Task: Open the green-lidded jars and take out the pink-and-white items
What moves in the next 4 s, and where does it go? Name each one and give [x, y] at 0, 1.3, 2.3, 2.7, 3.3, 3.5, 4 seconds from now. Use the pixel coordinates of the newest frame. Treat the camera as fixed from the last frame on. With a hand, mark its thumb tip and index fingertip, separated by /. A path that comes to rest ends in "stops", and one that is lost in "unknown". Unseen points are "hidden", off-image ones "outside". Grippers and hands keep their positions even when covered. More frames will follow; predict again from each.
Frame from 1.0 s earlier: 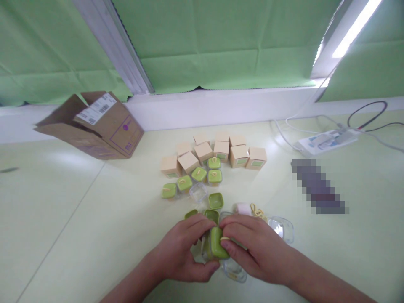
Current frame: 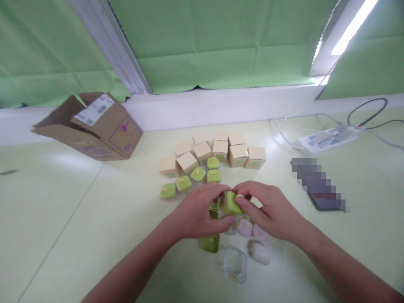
clear plastic jar: [223, 204] [233, 184] stops
green square lid: [232, 203] [244, 182] [258, 184] stops
yellow lid loop: [239, 197] [250, 177] [261, 175] stops
left hand: [230, 217]/[233, 195] [238, 196]/[237, 181] [233, 194]/[233, 181] [234, 194]/[231, 181] [235, 194]/[229, 195] [232, 195]/[225, 200] [206, 198]/[202, 206]
right hand: [240, 200]/[236, 203] [252, 180]/[247, 180] [259, 176]/[259, 184] [260, 172]/[257, 179] [265, 174]/[265, 181] [266, 179]/[269, 187] [269, 183]/[270, 191]

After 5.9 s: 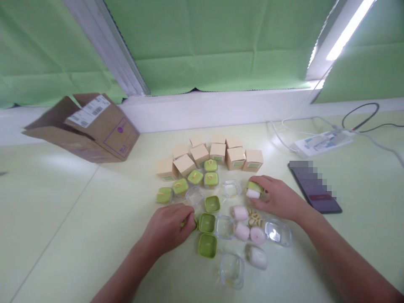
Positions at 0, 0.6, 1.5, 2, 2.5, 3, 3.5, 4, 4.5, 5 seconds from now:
green square lid: [255, 188] [240, 221] [218, 222] [219, 222] [219, 223] [219, 225] [220, 218] stops
white cylindrical roller: [253, 194] [241, 232] [228, 230] [226, 232] [227, 231] [232, 226] [244, 223] [244, 247] [241, 246] [237, 251]
clear plastic jar: [232, 269] [232, 269] [232, 269] [232, 269] [232, 269] [232, 269] [232, 269] [232, 269] [231, 272] [229, 277]
left hand: [191, 214]/[191, 221] [218, 237]/[223, 211] [224, 237]/[225, 221] [224, 238]/[224, 226] [223, 238]/[223, 225] [222, 239]/[225, 212] [218, 232]/[217, 207] stops
right hand: [254, 199]/[247, 184] [248, 245]/[232, 222] [224, 250]/[221, 222] [225, 241]/[223, 231] [228, 238]/[226, 232] [229, 237]/[223, 220] [241, 232]/[235, 217] [247, 262]/[240, 248] [240, 259]/[238, 244] [235, 271]/[237, 246]

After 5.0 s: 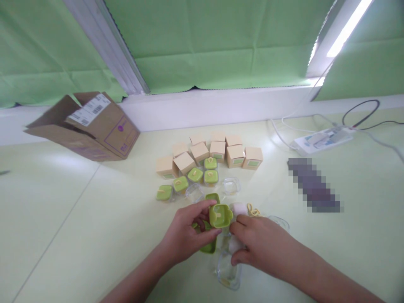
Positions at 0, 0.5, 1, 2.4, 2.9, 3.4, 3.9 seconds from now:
green square lid: [220, 216] [218, 212] [214, 208] [237, 195] [238, 196] [238, 199] [238, 201]
yellow lid loop: [219, 216] [216, 213] [214, 209] [236, 194] [237, 196] [237, 198] [238, 200]
left hand: [217, 229]/[217, 205] [215, 225]/[214, 202] [212, 221]/[211, 201] [233, 204]/[236, 184] [234, 206]/[236, 191] [237, 209]/[238, 196] [238, 211]/[240, 196]
right hand: [234, 265]/[236, 241] [246, 222]/[251, 225] [251, 200]/[250, 205] [251, 199]/[242, 191] [250, 203]/[236, 196] [241, 198]/[241, 200] [241, 200]/[242, 203]

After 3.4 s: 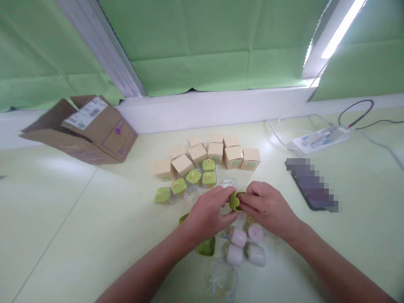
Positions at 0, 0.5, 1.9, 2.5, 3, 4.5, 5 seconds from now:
green square lid: [236, 201] [236, 203] [237, 202] [231, 201] [227, 200] [224, 201] [223, 201]
yellow lid loop: [235, 200] [236, 203] [242, 202] [255, 207] [252, 209] stops
left hand: [236, 211]/[236, 198] [237, 213]/[238, 198] [235, 212]/[234, 200] [228, 211]/[227, 192] [226, 210]/[222, 200] [221, 208]/[215, 201] [221, 203]/[218, 197]
right hand: [239, 200]/[239, 202] [239, 202]/[241, 205] [249, 203]/[248, 207] [261, 206]/[258, 211] [260, 210]/[259, 219] [256, 211]/[255, 216] [251, 198]/[258, 207]

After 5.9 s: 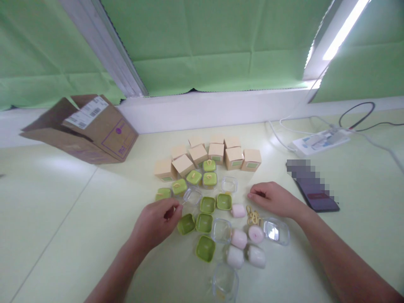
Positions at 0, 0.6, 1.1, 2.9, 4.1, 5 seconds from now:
green lid with yellow loop and pink roller: [163, 194] [163, 194] [163, 194] hidden [219, 237] [221, 238]
left hand: [179, 206]/[175, 215] [181, 206]/[182, 204] [180, 205]/[183, 203] unknown
right hand: [250, 194]/[258, 204] [249, 194]/[257, 203] [250, 194]/[256, 203] [250, 194]/[257, 203] [221, 245]/[229, 240] [226, 236]/[232, 245]

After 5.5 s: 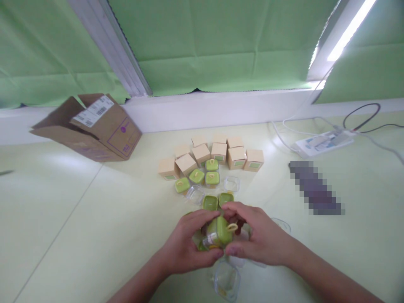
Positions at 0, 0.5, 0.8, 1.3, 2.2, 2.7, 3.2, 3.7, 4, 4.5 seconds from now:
clear plastic jar: [211, 235] [209, 232] [210, 231] [207, 222] [175, 206] stops
green lid with yellow loop and pink roller: [223, 231] [221, 227] [222, 228] [235, 215] [253, 196] [253, 194] stops
left hand: [221, 252]/[223, 217] [220, 249]/[219, 213] [219, 249]/[220, 214] [208, 237]/[208, 206] [174, 215]/[178, 197] [176, 215]/[178, 197] [173, 217]/[174, 195] [167, 199]/[167, 203] stops
right hand: [224, 251]/[221, 216] [223, 242]/[227, 231] [227, 228]/[233, 234] [241, 207]/[242, 214] [257, 188]/[261, 195] [257, 188]/[263, 195] [260, 179]/[266, 192] [263, 183]/[263, 187] [263, 183]/[263, 187] [256, 187]/[258, 187]

